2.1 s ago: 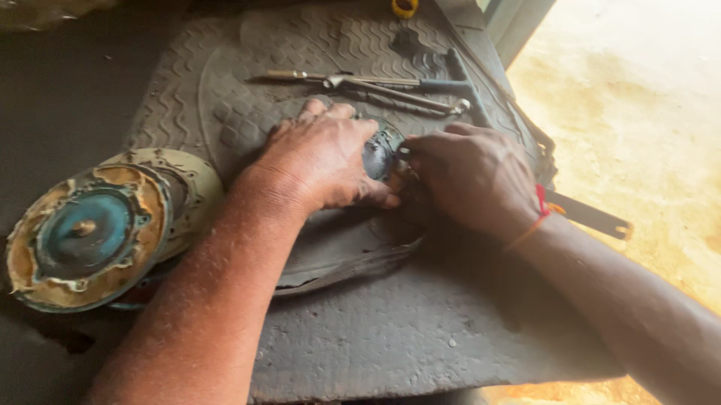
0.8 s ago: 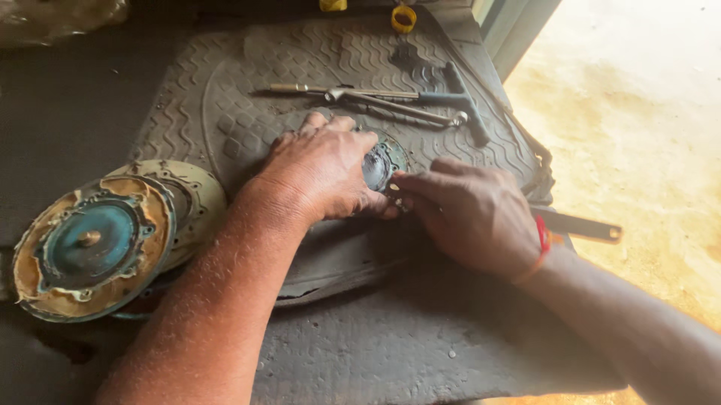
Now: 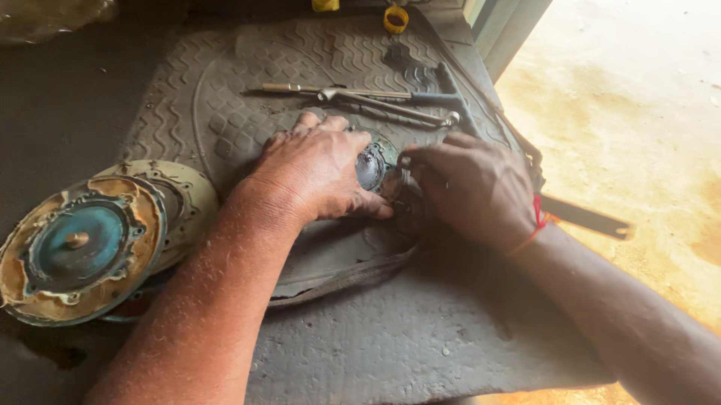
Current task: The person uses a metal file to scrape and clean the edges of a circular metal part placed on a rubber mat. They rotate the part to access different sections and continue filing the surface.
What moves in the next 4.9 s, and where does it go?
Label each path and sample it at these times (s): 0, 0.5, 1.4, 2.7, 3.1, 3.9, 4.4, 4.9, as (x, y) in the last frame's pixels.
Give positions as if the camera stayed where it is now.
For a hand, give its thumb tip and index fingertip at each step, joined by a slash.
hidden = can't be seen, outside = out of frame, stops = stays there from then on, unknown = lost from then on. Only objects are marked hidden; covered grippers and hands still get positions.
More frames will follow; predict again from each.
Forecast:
round metal diaphragm disc with dark grey centre: (368, 166) (368, 167) (366, 168) (370, 170) (369, 170) (357, 171) (355, 181) (355, 181)
long flat metal file blade: (561, 210) (566, 213) (564, 204) (556, 208) (551, 207) (586, 223) (572, 221) (565, 223)
left hand: (390, 223)/(363, 144) (388, 222)/(365, 147) (388, 221)/(364, 145) (389, 223)/(369, 147) (390, 220)/(369, 150) (359, 226)/(352, 122) (478, 289)/(566, 249) (605, 394)/(679, 365)
right hand: (419, 175)/(406, 162) (425, 170)/(418, 155) (422, 175)/(417, 165) (416, 180)/(408, 168) (408, 178)/(402, 171) (469, 144)/(447, 116) (451, 163)/(436, 131) (454, 159)/(427, 130)

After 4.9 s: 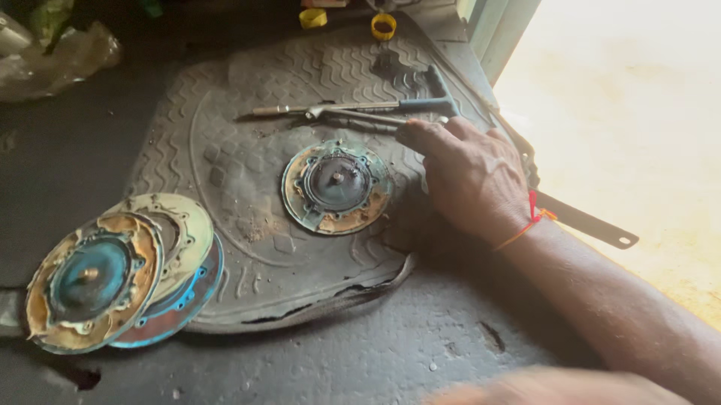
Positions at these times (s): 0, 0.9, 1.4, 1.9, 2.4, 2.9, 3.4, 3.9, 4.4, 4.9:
round metal diaphragm disc with dark grey centre: (337, 187) (348, 183) (349, 182) (353, 181) (414, 173) (424, 182) (413, 186) (419, 176) (408, 177) (413, 166)
long flat metal file blade: (552, 208) (578, 135) (615, 129) (638, 334) (640, 376) outside outside (707, 404) (688, 368) (673, 354)
left hand: (536, 378)/(611, 349) (343, 132)/(338, 115) (351, 154)/(344, 133) (369, 220)/(365, 135) (444, 200)/(405, 136) (450, 197)/(406, 139) (441, 196)/(402, 142) (431, 201)/(406, 141) (425, 198)/(399, 140) (416, 196)/(399, 129)
right hand: (436, 154)/(405, 130) (586, 23)/(580, 8) (484, 164)/(483, 160) (516, 244)/(510, 229) (557, 273)/(563, 260) (609, 278)/(616, 273) (645, 266)/(636, 263) (647, 255)/(635, 247) (611, 236)/(606, 228) (592, 243)/(604, 221)

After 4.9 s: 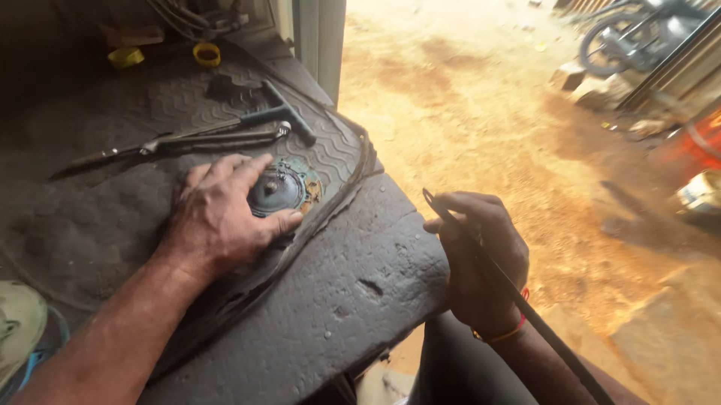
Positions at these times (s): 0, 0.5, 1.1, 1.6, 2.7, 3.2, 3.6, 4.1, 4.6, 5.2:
round metal diaphragm disc with dark grey centre: (274, 194) (271, 212) (378, 227) (388, 246) (380, 241) (373, 245) (370, 243) (366, 234) stops
long flat metal file blade: (518, 299) (519, 300) (599, 289) (564, 255) (531, 284) (534, 293) (538, 297) (553, 243) (534, 197) (518, 192)
left hand: (294, 221)/(261, 158) (274, 204)/(237, 166) (382, 216)/(352, 186) (407, 276)/(389, 203) (399, 278)/(382, 206) (398, 276)/(378, 200) (395, 274)/(373, 201) (390, 270)/(366, 197) (391, 281)/(365, 195) (390, 281)/(365, 196)
right hand: (443, 224)/(445, 202) (445, 225)/(451, 205) (480, 211)/(483, 188) (471, 232)/(473, 215) (434, 245)/(436, 239) (431, 251)/(429, 244) (431, 257)/(429, 249) (439, 223)/(431, 208) (431, 204)/(423, 194) (427, 202)/(419, 196)

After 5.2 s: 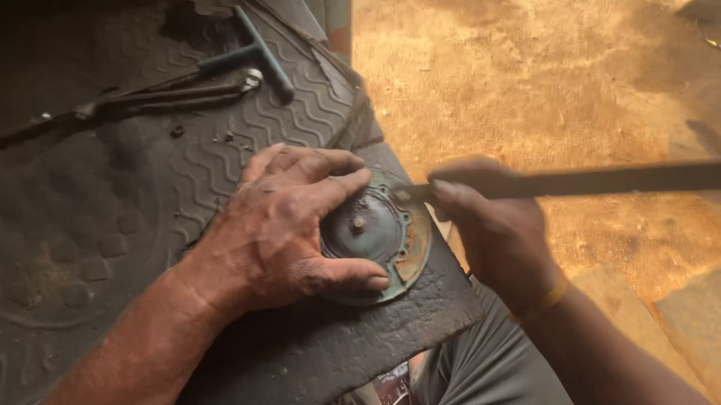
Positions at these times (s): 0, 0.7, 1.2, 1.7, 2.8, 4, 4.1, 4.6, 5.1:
round metal diaphragm disc with dark grey centre: (363, 233) (359, 233) (358, 231) (358, 227) (339, 193) (334, 201) (325, 212) (303, 254) (302, 275)
long flat metal file blade: (575, 181) (583, 231) (591, 248) (595, 244) (574, 199) (617, 293) (385, 181) (537, 316) (509, 242)
left hand: (382, 297)/(360, 179) (377, 292)/(353, 174) (382, 289)/(355, 176) (384, 291)/(352, 176) (369, 234)/(313, 150) (362, 260)/(303, 157) (354, 275)/(293, 174) (325, 323)/(281, 205) (318, 313)/(255, 189)
right hand: (441, 189)/(432, 179) (452, 212)/(445, 204) (456, 220)/(448, 212) (449, 226)/(440, 215) (427, 192)/(418, 179) (418, 221)/(385, 210) (421, 211)/(388, 200) (442, 199)/(381, 143) (425, 159)/(410, 93)

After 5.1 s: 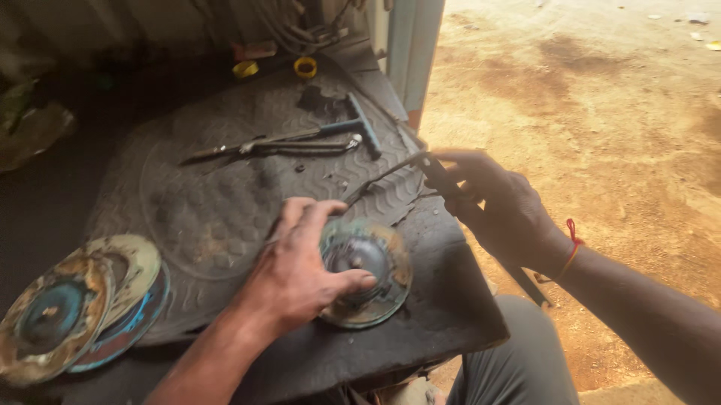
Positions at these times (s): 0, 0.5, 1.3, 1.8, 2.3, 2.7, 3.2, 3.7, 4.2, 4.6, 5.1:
round metal diaphragm disc with dark grey centre: (358, 271) (353, 281) (353, 281) (357, 279) (341, 145) (352, 193) (358, 231) (372, 215) stops
long flat metal file blade: (501, 254) (564, 262) (463, 215) (426, 235) (493, 201) (473, 196) (436, 192) (530, 255) (569, 240) (558, 240) (546, 225)
left hand: (372, 282)/(341, 205) (411, 168)/(402, 169) (370, 209)/(348, 197) (353, 279)/(351, 261) (336, 149)/(348, 157) (348, 176)/(337, 176) (370, 240)/(351, 177) (392, 256)/(366, 175) (387, 256)/(356, 181) (386, 254)/(363, 176) (384, 253)/(362, 177)
right hand: (448, 197)/(440, 156) (492, 198)/(482, 179) (445, 240)/(454, 214) (413, 262)/(418, 218) (458, 224)/(463, 196) (452, 212)/(453, 183) (425, 214)/(427, 185) (399, 203)/(393, 183) (418, 210)/(412, 202) (423, 211)/(408, 210) (410, 202)/(389, 203)

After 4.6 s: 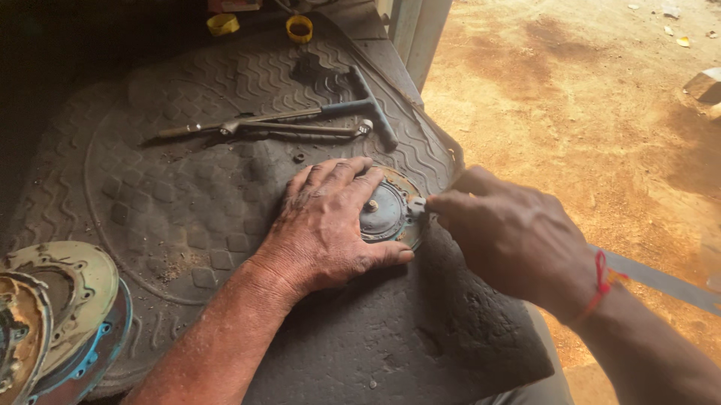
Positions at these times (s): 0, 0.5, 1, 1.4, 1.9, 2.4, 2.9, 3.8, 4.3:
long flat metal file blade: (625, 267) (613, 247) (587, 236) (593, 229) (566, 222) (585, 234) (565, 224) (565, 215) (585, 233)
left hand: (405, 261)/(379, 162) (403, 260)/(378, 163) (405, 260)/(377, 163) (406, 262)/(380, 162) (404, 262)/(381, 168) (402, 258)/(381, 161) (403, 260)/(383, 162) (407, 264)/(363, 136) (405, 262)/(358, 135)
right hand: (454, 213)/(431, 208) (439, 201)/(410, 199) (432, 199)/(407, 202) (436, 196)/(410, 196) (426, 189)/(407, 192) (419, 185)/(403, 190) (423, 186)/(406, 190) (430, 189)/(412, 190) (420, 191)/(402, 191)

